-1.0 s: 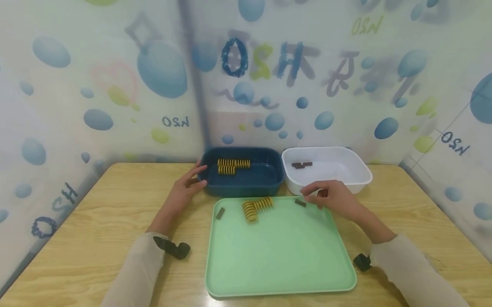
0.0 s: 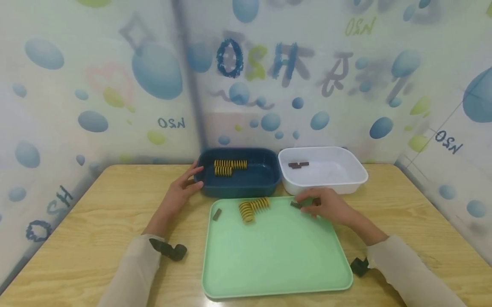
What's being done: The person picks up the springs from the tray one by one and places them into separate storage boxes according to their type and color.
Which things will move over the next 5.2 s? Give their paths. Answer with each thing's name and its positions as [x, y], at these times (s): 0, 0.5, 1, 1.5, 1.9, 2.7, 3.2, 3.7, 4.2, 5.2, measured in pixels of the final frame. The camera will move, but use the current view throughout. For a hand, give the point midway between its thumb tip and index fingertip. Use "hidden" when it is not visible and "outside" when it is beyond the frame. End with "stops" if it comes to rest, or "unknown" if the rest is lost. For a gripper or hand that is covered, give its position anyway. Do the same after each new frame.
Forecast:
small brown spring: [296, 205] [294, 207] [294, 215] [294, 215] [294, 216] [300, 204] [311, 183] [316, 170] [312, 167] [308, 169]
right hand: [295, 207] [292, 210] [292, 216] [292, 217] [293, 217] [298, 206] [311, 184] [314, 172] [311, 168] [307, 170]

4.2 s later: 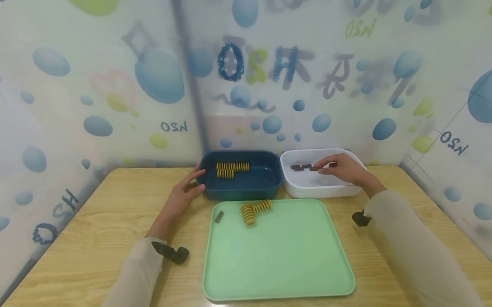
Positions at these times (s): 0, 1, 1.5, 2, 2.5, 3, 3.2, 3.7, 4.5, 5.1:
yellow spring: [262, 206] [262, 206] [262, 206] [262, 206] [262, 206] [262, 206] [262, 206] [261, 207] [264, 213] [266, 217]
right hand: [313, 170] [310, 172] [310, 172] [308, 164] [295, 172] [270, 194] [263, 203] [260, 213] [262, 213] [262, 219]

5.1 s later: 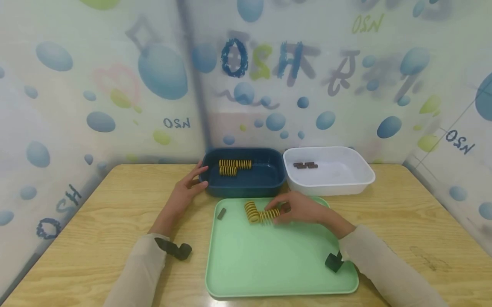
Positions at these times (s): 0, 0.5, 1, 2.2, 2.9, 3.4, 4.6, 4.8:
yellow spring: [269, 215] [269, 214] [269, 203] [249, 171] stops
right hand: [266, 217] [266, 217] [265, 205] [245, 172] [242, 172] [242, 174] [245, 166] [246, 165]

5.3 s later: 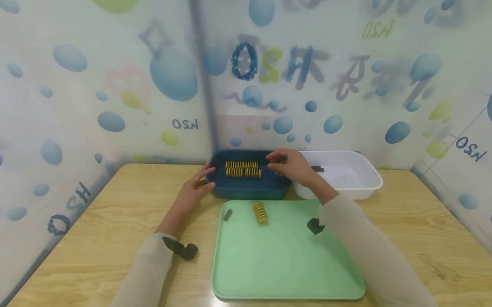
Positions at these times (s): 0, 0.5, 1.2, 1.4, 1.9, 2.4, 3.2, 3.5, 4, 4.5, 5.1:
yellow spring: [261, 213] [261, 213] [261, 213] [261, 213] [259, 213] [258, 215] [258, 218] [258, 217] [260, 208] [264, 191] [265, 174]
right hand: [263, 163] [264, 178] [262, 207] [260, 211] [256, 214] [252, 214] [252, 218] [252, 217] [255, 209] [258, 192] [260, 173]

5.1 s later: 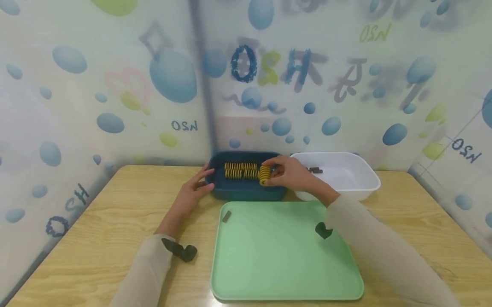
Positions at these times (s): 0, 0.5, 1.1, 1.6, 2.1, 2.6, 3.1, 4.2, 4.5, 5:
right hand: [259, 175] [256, 173] [260, 172] [259, 170] [258, 170] [259, 170] [259, 171] [229, 208] [223, 213] [223, 216]

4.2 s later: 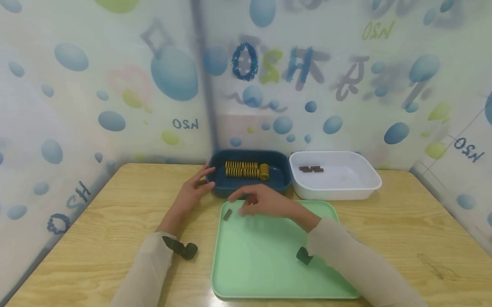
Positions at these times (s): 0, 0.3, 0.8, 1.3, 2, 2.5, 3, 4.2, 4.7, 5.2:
small brown spring: [228, 215] [228, 215] [228, 215] [232, 218] [234, 221] [235, 222] [236, 222] [277, 186] [305, 172] [309, 170]
right hand: [230, 206] [224, 211] [224, 214] [226, 218] [230, 223] [230, 225] [231, 225] [271, 191] [300, 175] [309, 171]

